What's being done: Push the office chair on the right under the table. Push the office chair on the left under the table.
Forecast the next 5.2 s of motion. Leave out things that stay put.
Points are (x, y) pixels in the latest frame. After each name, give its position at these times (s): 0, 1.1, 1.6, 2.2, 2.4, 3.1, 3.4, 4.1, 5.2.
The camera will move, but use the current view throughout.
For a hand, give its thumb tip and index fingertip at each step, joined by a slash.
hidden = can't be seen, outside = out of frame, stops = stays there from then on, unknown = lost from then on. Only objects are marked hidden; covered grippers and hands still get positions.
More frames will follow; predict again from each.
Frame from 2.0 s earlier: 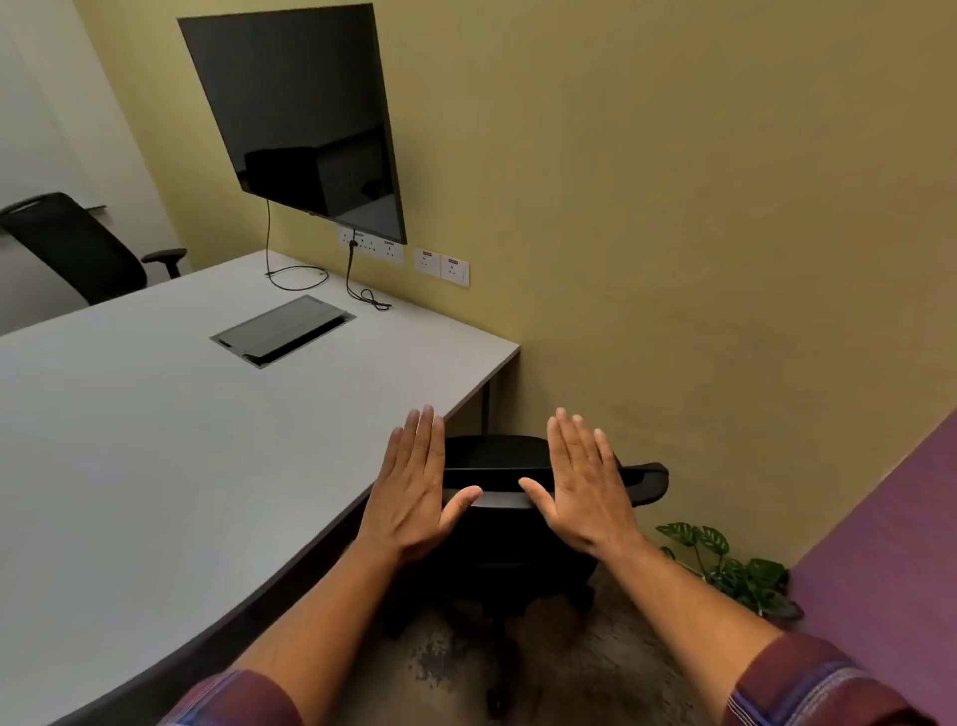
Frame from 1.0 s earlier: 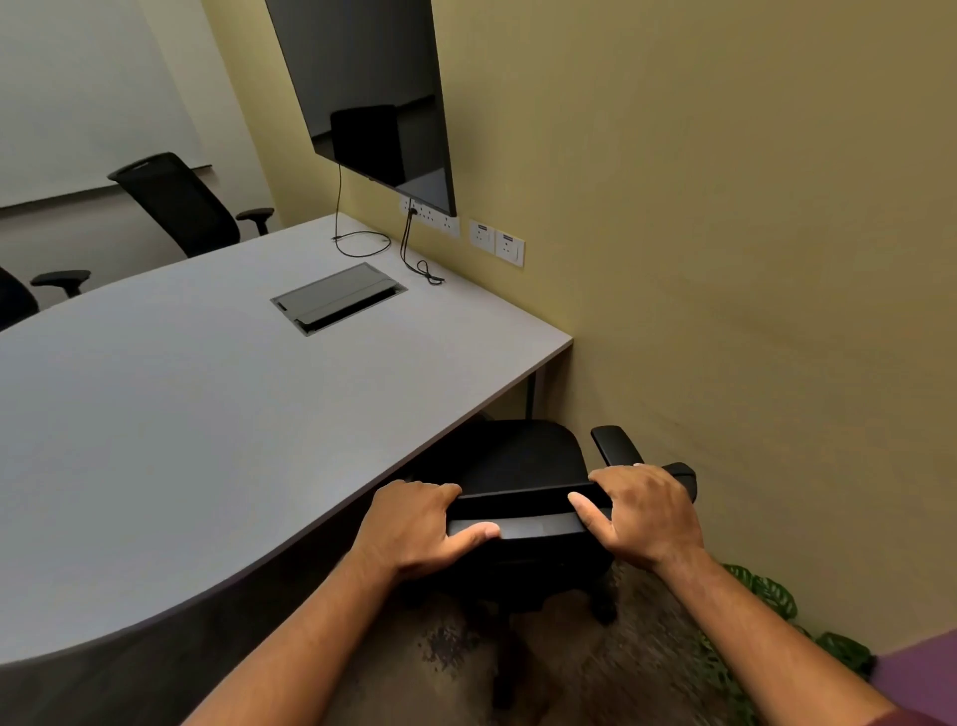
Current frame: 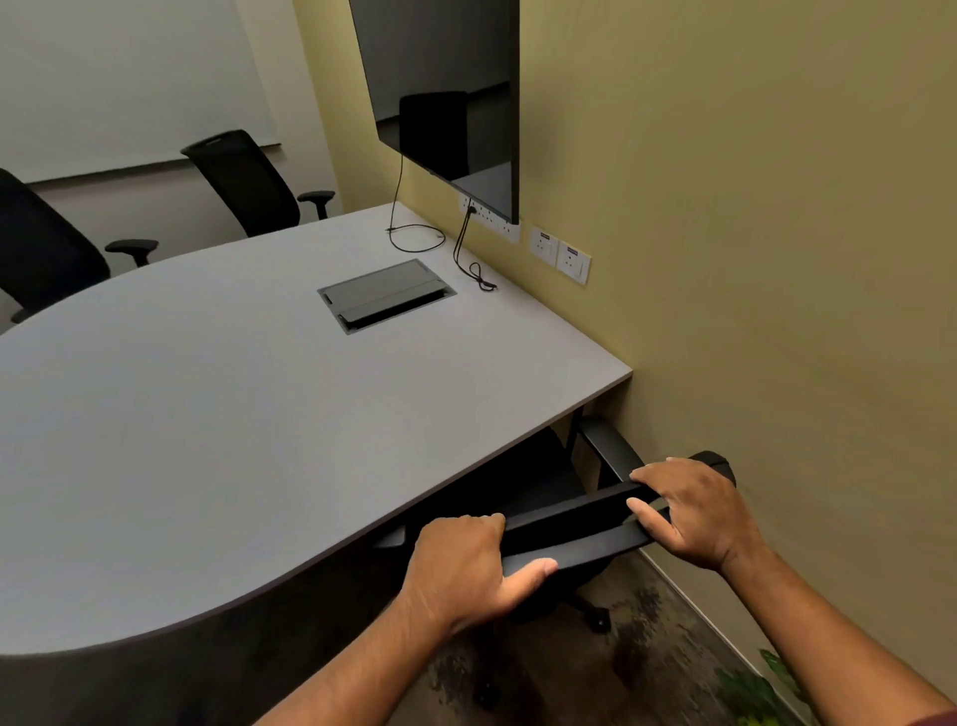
black office chair: (553, 561) (549, 480) (530, 477) (528, 474) (485, 482) stops
left hand: (553, 561)/(484, 555) (562, 433)/(506, 460) (544, 420)/(496, 448) (537, 418)/(478, 414) (513, 430)/(447, 404) (202, 607)/(84, 587) outside unknown
right hand: (632, 493)/(639, 480) (602, 386)/(608, 386) (590, 377)/(595, 375) (587, 379)/(583, 353) (569, 378)/(565, 342) (266, 494)/(264, 417) outside outside outside

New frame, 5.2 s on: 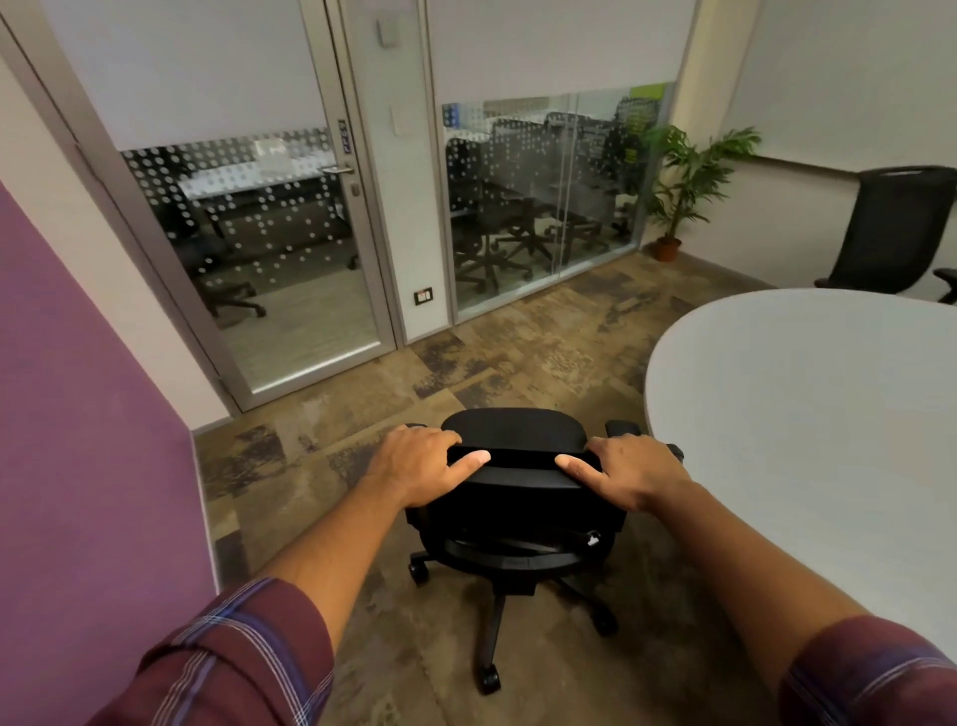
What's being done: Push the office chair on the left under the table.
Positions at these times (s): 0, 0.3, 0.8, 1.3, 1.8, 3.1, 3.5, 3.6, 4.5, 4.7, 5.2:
black office chair: (511, 501) (524, 521) (553, 550) (582, 594) (630, 632) (716, 632) (717, 630) (716, 627) (724, 613) (726, 610) (724, 625)
left hand: (486, 452)/(457, 443) (497, 485)/(475, 464) (538, 534)/(518, 506) (586, 586)/(566, 557) (637, 577)/(622, 549) (730, 516)/(688, 501) (727, 506)/(682, 493) (726, 506)/(680, 492) (728, 471)/(686, 464) (731, 460)/(691, 456) (741, 462)/(731, 439)
right hand: (558, 459)/(599, 467) (578, 504)/(622, 510) (638, 575)/(692, 594) (717, 688)/outside outside (826, 627)/(877, 698) (815, 612)/(864, 675) (812, 612)/(861, 673) (797, 565)/(844, 630) (795, 552)/(839, 617) (799, 522)/(850, 535)

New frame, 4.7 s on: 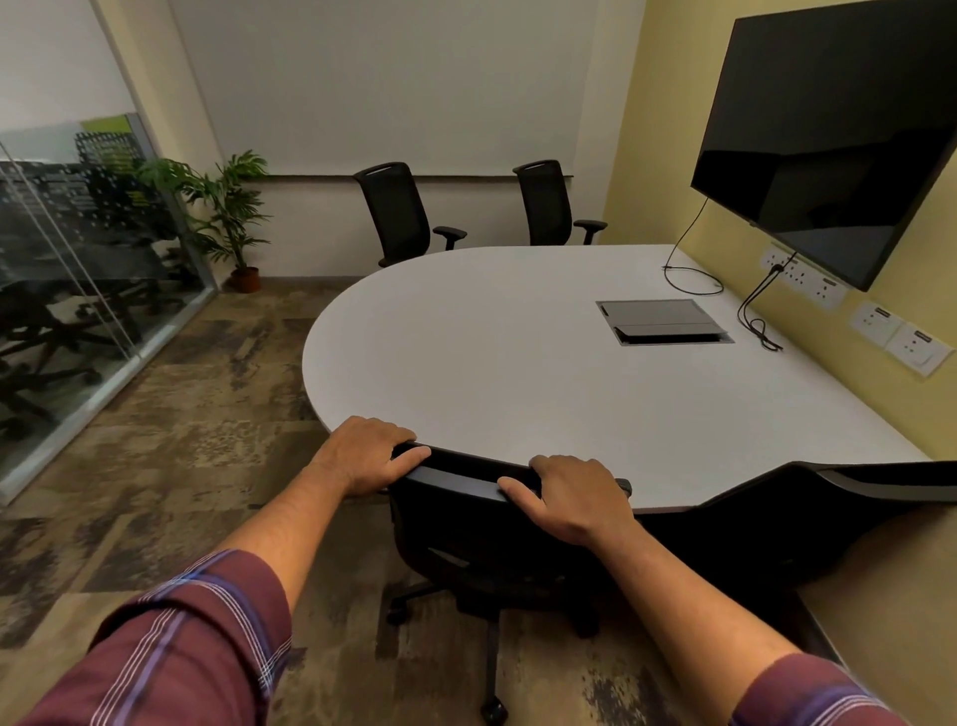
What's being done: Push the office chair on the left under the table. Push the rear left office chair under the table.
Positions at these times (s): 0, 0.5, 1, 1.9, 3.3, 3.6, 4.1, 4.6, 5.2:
black office chair: (486, 531) (486, 531) (411, 184) stops
left hand: (427, 442)/(399, 460) (434, 438)/(414, 422) (415, 374)/(383, 340) (220, 316)/(183, 282) (216, 235)/(203, 220) (229, 222)/(221, 208) (273, 197)/(272, 184) (325, 169)/(325, 157) (374, 156)/(384, 146)
right hand: (504, 475)/(544, 491) (491, 451)/(514, 433) (454, 386)/(480, 351) (267, 308)/(299, 276) (255, 238)/(276, 222) (267, 221)/(290, 211) (298, 192)/(319, 184) (350, 167)/(371, 163) (367, 156)/(390, 158)

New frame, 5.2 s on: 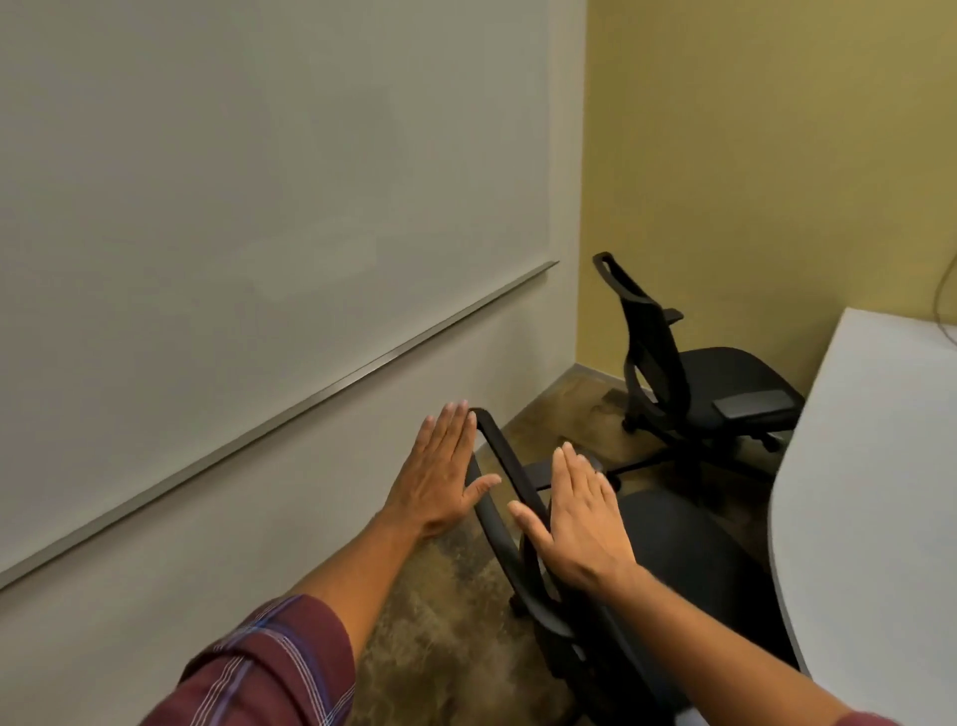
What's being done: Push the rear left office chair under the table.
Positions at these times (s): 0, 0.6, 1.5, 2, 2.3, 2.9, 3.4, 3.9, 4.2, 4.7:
black office chair: (613, 599) (581, 583) (608, 609) (641, 600) (661, 585) (694, 571) (690, 552) (676, 552) (669, 543) outside
left hand: (495, 471)/(470, 412) (509, 479)/(519, 457) (536, 496)/(549, 484) (596, 482)/(609, 476) (627, 463)/(646, 464) (676, 445)/(694, 450) (680, 421)/(702, 430) (681, 416)/(706, 425) (664, 409)/(713, 405) (665, 347)/(704, 322)
right hand: (513, 502)/(558, 449) (489, 563)/(555, 554) (502, 584)/(582, 585) (561, 562)/(631, 578) (591, 539)/(663, 550) (636, 506)/(706, 528) (623, 466)/(697, 490) (623, 448)/(693, 480) (626, 427)/(704, 467) (661, 333)/(744, 353)

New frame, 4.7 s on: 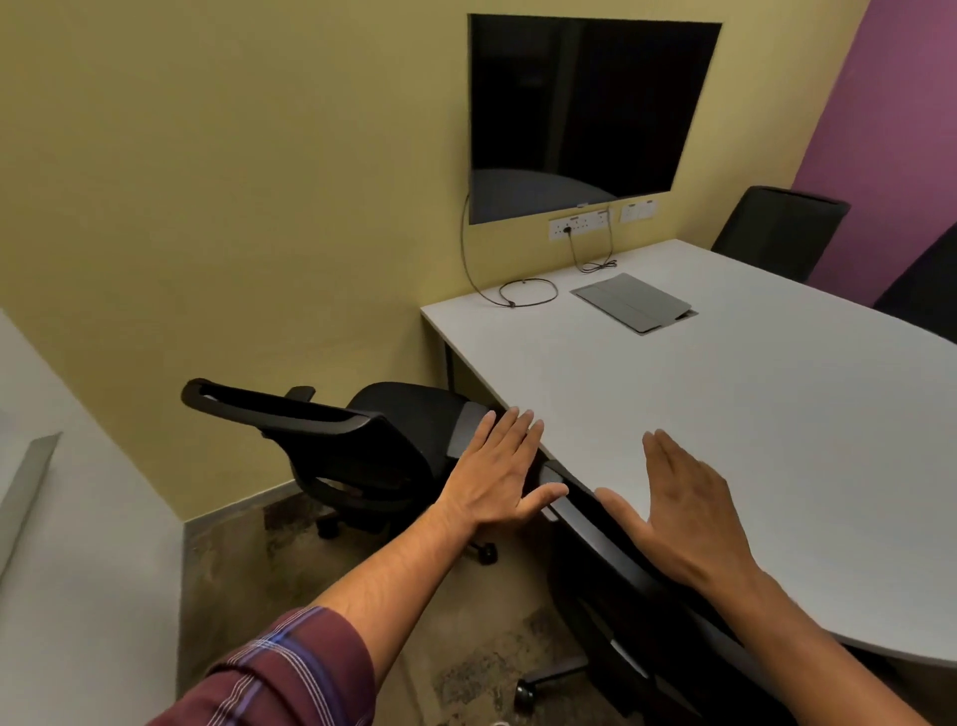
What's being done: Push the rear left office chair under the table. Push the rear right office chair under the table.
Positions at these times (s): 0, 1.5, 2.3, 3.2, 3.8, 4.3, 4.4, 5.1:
black office chair: (359, 449) (359, 449) (363, 457) (398, 450) (423, 435) (436, 423) (437, 417) (449, 400)
left hand: (563, 485)/(536, 418) (269, 387)/(254, 366) (280, 399)/(283, 396) (317, 377)/(324, 373) (356, 352)/(364, 353) (386, 336)/(395, 339) (391, 333)/(400, 336) (416, 312)/(425, 317)
right hand: (608, 485)/(650, 432) (291, 418)/(326, 378) (311, 432)/(350, 420) (325, 413)/(367, 411) (352, 387)/(398, 389) (377, 366)/(420, 375) (380, 361)/(423, 373) (406, 338)/(441, 347)

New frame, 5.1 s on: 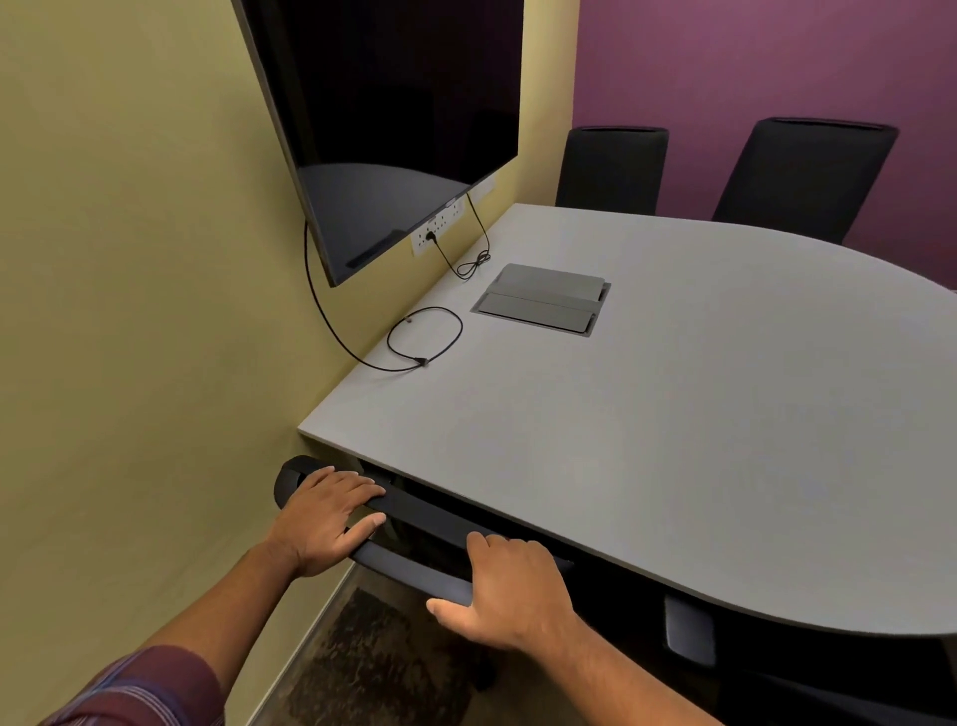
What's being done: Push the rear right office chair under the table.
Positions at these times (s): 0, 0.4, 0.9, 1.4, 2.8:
black office chair: (815, 681) (815, 681) (815, 681) (815, 681) outside
black office chair: (426, 546) (432, 533) (440, 531) (456, 536) (456, 536)
left hand: (380, 510)/(380, 494) (391, 491)/(390, 481) (394, 495)/(394, 483) (498, 512)/(493, 474) outside
right hand: (427, 601)/(475, 558) (444, 572)/(488, 541) (446, 577)/(497, 543) (551, 600)/(594, 535) outside

